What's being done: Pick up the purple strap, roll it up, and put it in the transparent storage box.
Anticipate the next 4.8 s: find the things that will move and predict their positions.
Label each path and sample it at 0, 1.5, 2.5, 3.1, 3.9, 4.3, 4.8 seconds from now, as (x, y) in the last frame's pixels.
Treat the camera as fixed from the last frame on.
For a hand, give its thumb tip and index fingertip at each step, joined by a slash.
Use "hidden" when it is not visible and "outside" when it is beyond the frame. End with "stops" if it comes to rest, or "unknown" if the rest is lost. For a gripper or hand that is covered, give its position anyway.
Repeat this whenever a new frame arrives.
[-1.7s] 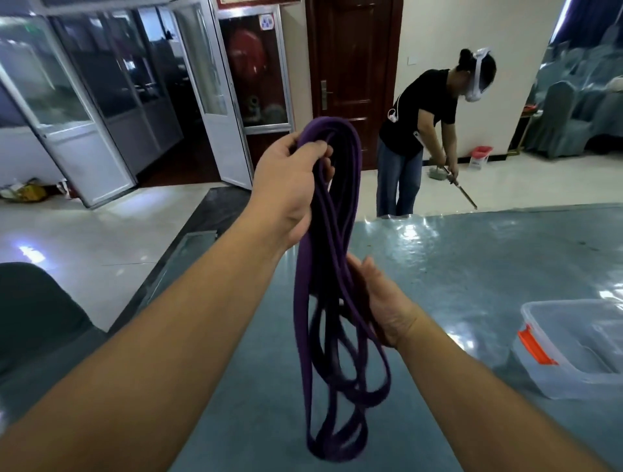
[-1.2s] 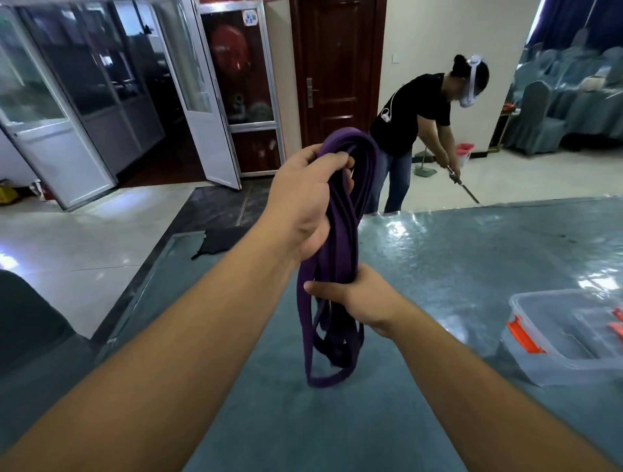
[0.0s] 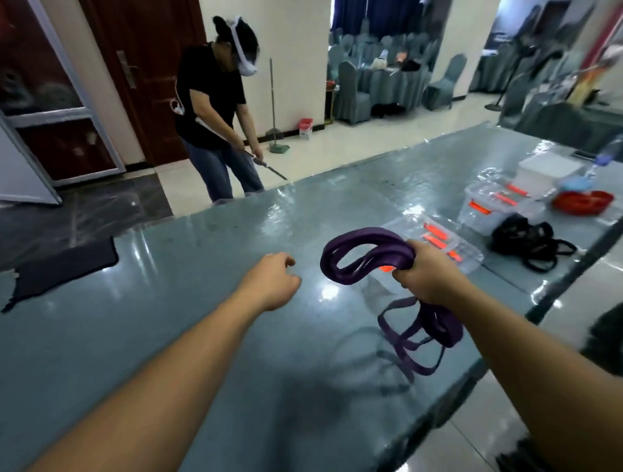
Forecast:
purple strap: (401, 287) outside (514, 221) (472, 282) (436, 308) (435, 312) (432, 314)
left hand: (295, 276)/(291, 260) (531, 286)/(522, 273) (459, 279)/(452, 279) (415, 347)/(406, 340) (403, 329)/(382, 318) (419, 337)/(407, 326) (425, 339)/(415, 333)
right hand: (397, 271)/(398, 263) outside (510, 218)/(507, 212) (466, 283)/(458, 282) (458, 312)/(438, 299) (478, 315)/(462, 309) (488, 292)/(484, 287)

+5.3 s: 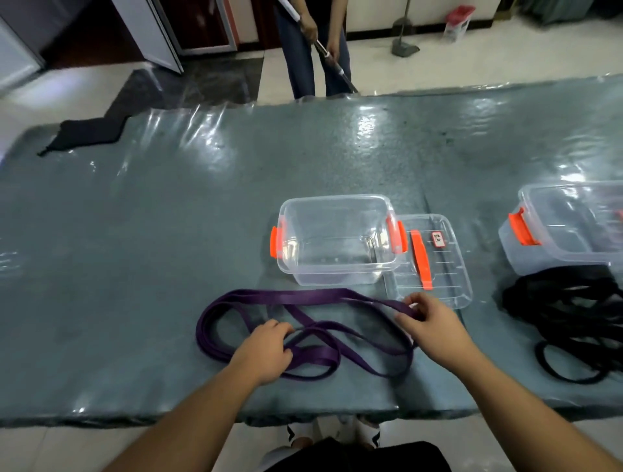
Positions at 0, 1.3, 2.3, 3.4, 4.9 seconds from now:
purple strap: (310, 329) (256, 182) (275, 232) (293, 294) (324, 261)
left hand: (291, 346)/(294, 329) (279, 142)/(287, 103) (257, 122)/(270, 114) (248, 292)/(273, 263) (236, 114)/(255, 83)
right hand: (395, 316)/(402, 311) outside (254, 199)/(261, 214) (306, 167)/(294, 167) (353, 303)/(361, 292)

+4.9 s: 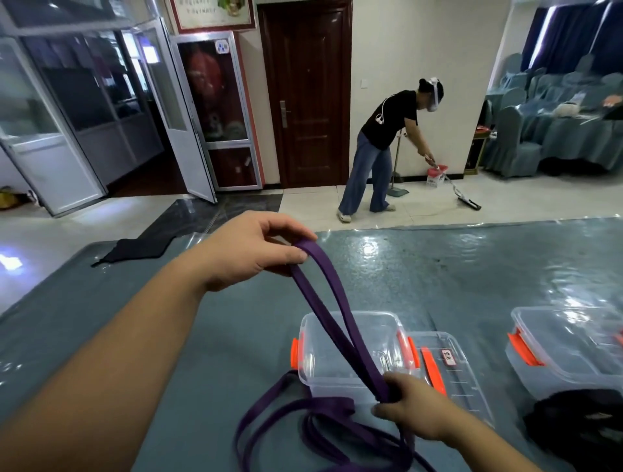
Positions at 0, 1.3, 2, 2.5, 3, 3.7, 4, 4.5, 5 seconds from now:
purple strap: (350, 365) (401, 324) (376, 300) (389, 305) (395, 302) (401, 311) (404, 316) (403, 318) (407, 305)
left hand: (300, 259)/(313, 243) (357, 252)/(370, 227) (348, 218)/(349, 201) (350, 238)/(371, 220) (353, 248)/(375, 225) (356, 245)/(363, 224) (359, 256)/(362, 234) (365, 267)/(370, 242) (381, 251)/(379, 242)
right hand: (374, 413)/(381, 402) (371, 230)/(380, 259) (370, 212)/(345, 214) (368, 229)/(343, 234) (369, 246)/(355, 245) (379, 234)/(361, 264) (371, 246)/(383, 269) (368, 257)/(377, 278) (383, 240)/(378, 259)

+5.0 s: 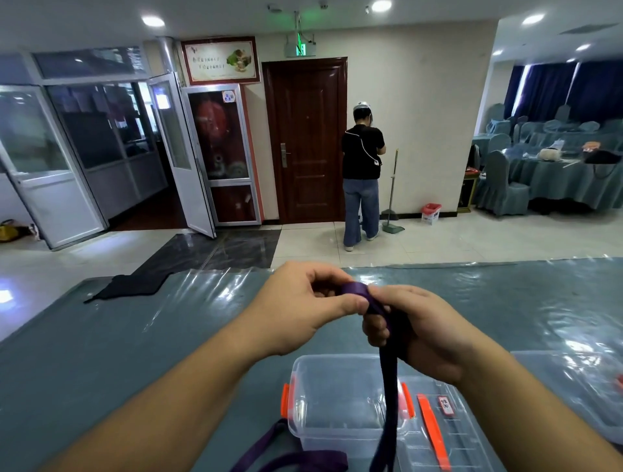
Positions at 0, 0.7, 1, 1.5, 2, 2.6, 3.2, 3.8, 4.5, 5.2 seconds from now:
purple strap: (386, 355) (398, 353) (384, 325) (372, 327) (372, 322) (369, 322) (368, 320) (367, 316) (357, 315) (355, 299)
left hand: (362, 301)/(361, 292) (368, 308)/(370, 297) (355, 272)/(361, 264) (351, 268)/(359, 271) (339, 267)/(348, 266) (342, 278)/(348, 270) (347, 279)/(355, 271) (347, 274)/(355, 273) (353, 285)/(352, 279) (343, 278)/(351, 273)
right hand: (363, 291)/(359, 309) (355, 280)/(354, 306) (368, 269)/(363, 261) (354, 287)/(355, 262) (357, 282)/(356, 259) (356, 289)/(356, 262) (359, 293)/(360, 260) (364, 289)/(364, 264) (355, 308)/(349, 277) (370, 290)/(362, 264)

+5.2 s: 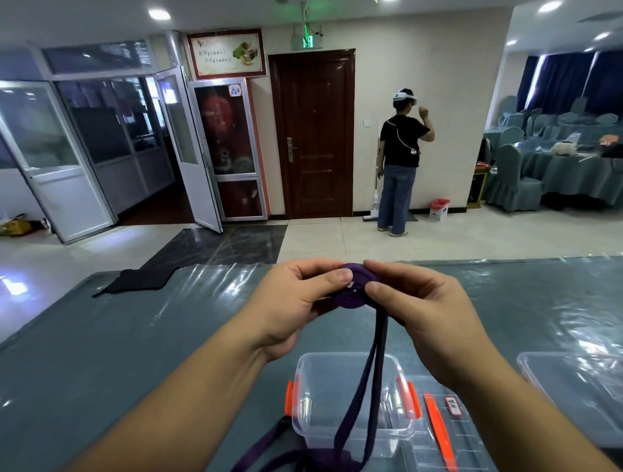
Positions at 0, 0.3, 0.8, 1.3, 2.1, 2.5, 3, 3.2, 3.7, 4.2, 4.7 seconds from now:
purple strap: (360, 300) (362, 301) (359, 303) (358, 303) (357, 306) (357, 304) (354, 314) (351, 303) (351, 298) (349, 279) (350, 270)
left hand: (348, 278)/(356, 272) (357, 295)/(358, 277) (355, 283)/(357, 276) (357, 284)/(358, 274) (353, 294)/(355, 282) (353, 292)/(353, 279) (346, 296)/(351, 287) (343, 280)/(347, 271) (338, 282)/(342, 270) (337, 268)/(342, 255) (337, 259)/(342, 248)
right hand: (377, 291)/(368, 264) (374, 287)/(369, 269) (371, 291)/(368, 266) (368, 296)/(366, 268) (372, 301)/(364, 268) (375, 301)/(367, 265) (369, 305)/(357, 273) (366, 296)/(360, 259) (370, 292)/(364, 253) (372, 281)/(367, 238) (371, 268)/(365, 226)

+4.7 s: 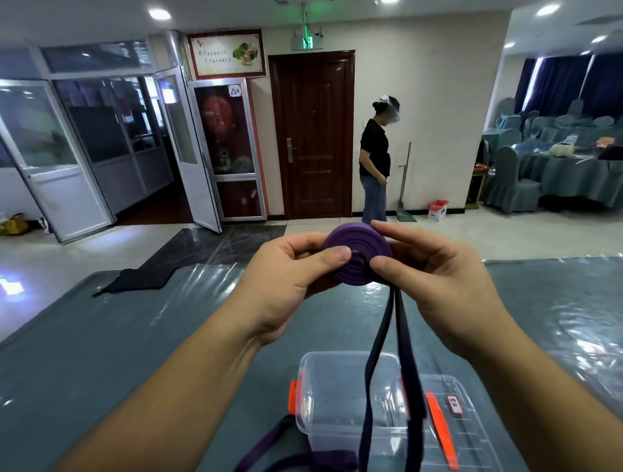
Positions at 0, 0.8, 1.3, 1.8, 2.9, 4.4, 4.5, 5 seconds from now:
purple strap: (360, 267) (359, 276) (359, 282) (357, 296) (357, 306) (358, 284) (357, 293) (360, 303)
left hand: (347, 256)/(351, 245) (353, 269)/(355, 250) (351, 272)/(354, 262) (351, 276)/(353, 266) (359, 290)/(359, 277) (355, 275)/(354, 261) (356, 287)/(354, 269) (358, 295)/(357, 266)
right hand: (382, 264)/(374, 223) (385, 266)/(378, 235) (386, 275)/(378, 241) (381, 289)/(374, 255) (378, 294)/(368, 264) (381, 273)/(382, 244) (377, 282)/(375, 254) (386, 290)/(377, 259)

